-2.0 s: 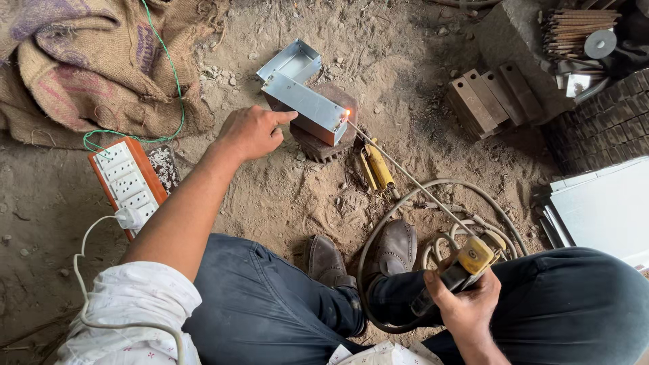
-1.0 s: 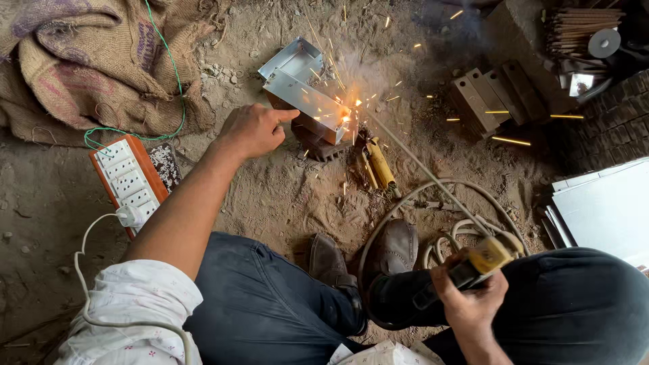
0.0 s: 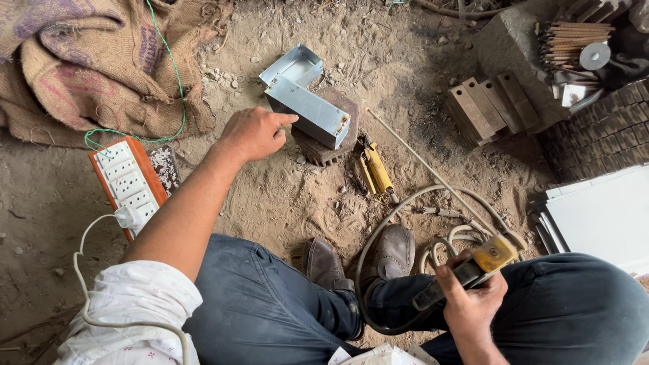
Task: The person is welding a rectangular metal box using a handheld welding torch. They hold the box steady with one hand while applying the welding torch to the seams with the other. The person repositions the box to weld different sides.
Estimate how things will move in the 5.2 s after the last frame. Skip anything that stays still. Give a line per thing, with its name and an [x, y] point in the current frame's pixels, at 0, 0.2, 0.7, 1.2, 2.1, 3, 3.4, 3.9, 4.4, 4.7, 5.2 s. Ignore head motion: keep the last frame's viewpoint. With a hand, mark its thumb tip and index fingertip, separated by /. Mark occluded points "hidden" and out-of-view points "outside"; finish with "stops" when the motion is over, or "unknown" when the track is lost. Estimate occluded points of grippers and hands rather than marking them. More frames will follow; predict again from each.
yellow and black welding electrode holder: [469, 272] [495, 255] [442, 186] [437, 208] [422, 226] stops
left hand: [281, 131]/[295, 118] [280, 130]/[294, 118] [286, 142]/[288, 145] [345, 194]/[346, 197] [352, 200]/[352, 189] [345, 202]/[341, 183] [339, 185]/[333, 162] [336, 184]/[331, 168] [347, 195]/[343, 179] [346, 191]/[342, 178] [341, 189]/[336, 176]
right hand: [441, 269]/[455, 263] [468, 255]/[479, 246] [454, 164]/[442, 173] [449, 192]/[440, 203] [431, 199]/[447, 209] [399, 143]/[404, 120] [395, 169]/[398, 143] [395, 165]/[398, 138] [398, 167]/[401, 139] stops

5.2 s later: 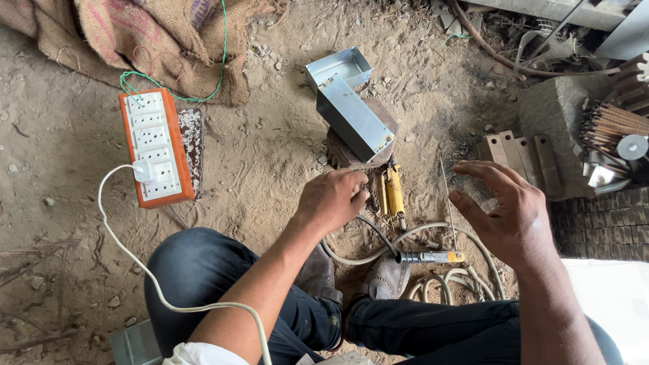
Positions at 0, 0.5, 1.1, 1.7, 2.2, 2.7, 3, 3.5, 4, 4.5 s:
sheet metal box with weld spots: [355, 118] [355, 118] [355, 118] [355, 118] [351, 121] [363, 141] [364, 137] stops
left hand: [364, 196]/[361, 182] [365, 193]/[359, 190] [369, 193]/[362, 190] [357, 199]/[351, 201] [341, 170]/[339, 171] [340, 166]/[335, 168] [339, 168]/[334, 169] [349, 167]/[336, 178] [351, 166]/[343, 169] [351, 169]/[345, 172]
right hand: [449, 194]/[459, 169] [445, 194]/[453, 169] [443, 192]/[448, 176] [403, 145]/[405, 122] [355, 128]/[366, 114] [385, 128]/[383, 125] [390, 117]/[388, 109] [435, 210]/[431, 172] [442, 220]/[431, 181] [451, 220]/[439, 180]

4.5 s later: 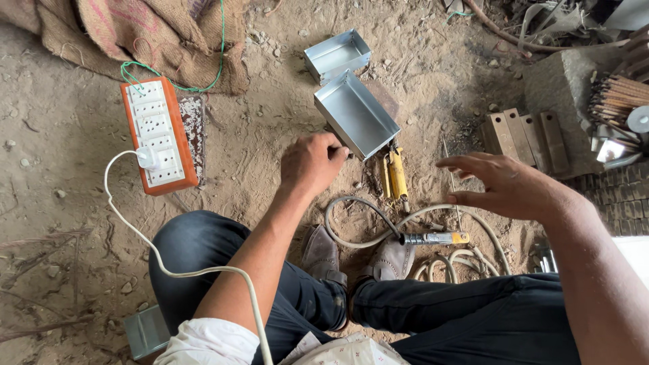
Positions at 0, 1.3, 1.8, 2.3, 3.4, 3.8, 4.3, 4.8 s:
sheet metal box with weld spots: [357, 115] [358, 118] [360, 90] [307, 29] stops
shiny sheet metal box: [147, 333] [147, 333] [147, 333] [147, 333] [147, 333] [147, 333] [153, 310] [159, 311]
left hand: [343, 151]/[338, 155] [354, 227]/[353, 232] [374, 249]/[369, 234] [372, 247]/[363, 233] outside [165, 314]/[167, 304] [166, 332]/[162, 313] [168, 324]/[173, 317]
right hand: [443, 200]/[433, 160] [358, 135]/[357, 132] [376, 89]/[374, 83] [379, 107]/[377, 97] [474, 158]/[481, 139] [468, 159]/[476, 140] [485, 162]/[487, 148] [490, 165]/[490, 149]

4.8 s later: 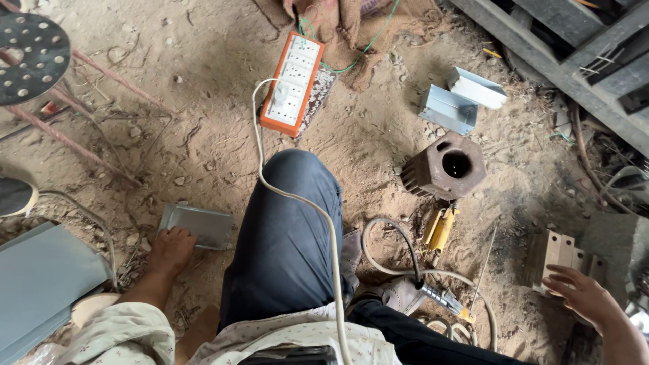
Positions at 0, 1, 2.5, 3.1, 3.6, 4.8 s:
shiny sheet metal box: [197, 226] [226, 212] [485, 173] [558, 164] [552, 138] [544, 150]
left hand: [189, 242]/[194, 239] [212, 205]/[217, 200] [454, 190]/[478, 161] [501, 182]/[515, 151] [501, 155]/[516, 143] [488, 160]/[509, 143]
right hand: [539, 274]/[541, 262] [542, 284]/[549, 270] [561, 293]/[567, 279] [562, 302]/[566, 289] [563, 302]/[566, 290] [558, 304]/[561, 291]

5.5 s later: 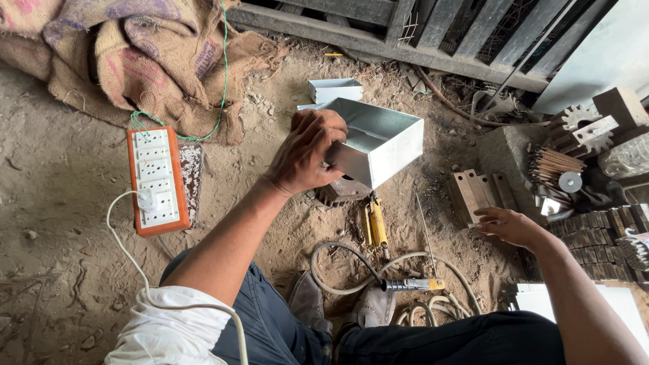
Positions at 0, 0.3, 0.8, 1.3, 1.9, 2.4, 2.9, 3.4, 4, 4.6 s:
shiny sheet metal box: [369, 140] [375, 140] [375, 136] [332, 97] [290, 91] [273, 98] [270, 103] [273, 102] [273, 101] [266, 112]
left hand: [346, 158]/[341, 138] [345, 159]/[340, 137] [352, 166]/[338, 125] [307, 118]/[317, 89] [240, 98]/[302, 80] [236, 98]/[302, 79] [278, 94]/[308, 77] [280, 95]/[306, 79] [277, 95]/[309, 80] [253, 104]/[318, 95]

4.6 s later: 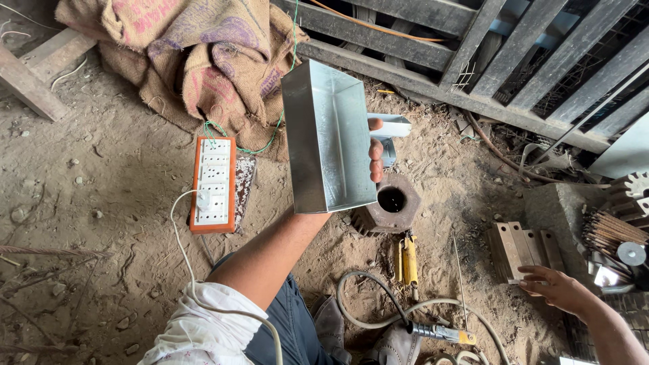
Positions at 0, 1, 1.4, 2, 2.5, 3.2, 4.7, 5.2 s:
yellow and black welding electrode holder: [442, 334] [442, 334] [442, 334] [442, 334] [442, 334] [442, 334] [443, 315] [438, 313]
shiny sheet metal box: [329, 137] [332, 136] [342, 143] [421, 188] [396, 200] [374, 191] [387, 182] [383, 179]
left hand: [319, 129]/[378, 127] [324, 132]/[380, 126] [348, 134]/[382, 131] [391, 214]/[402, 157] [394, 223]/[398, 183] [368, 203]/[394, 181] [369, 192]/[395, 169] [371, 191]/[394, 168]
right hand: [516, 279]/[514, 266] [514, 278]/[513, 265] [514, 279]/[513, 266] [515, 279]/[515, 265] [521, 281]/[520, 266] [514, 276]/[516, 260] [436, 329]/[447, 324] [446, 315]/[460, 339]

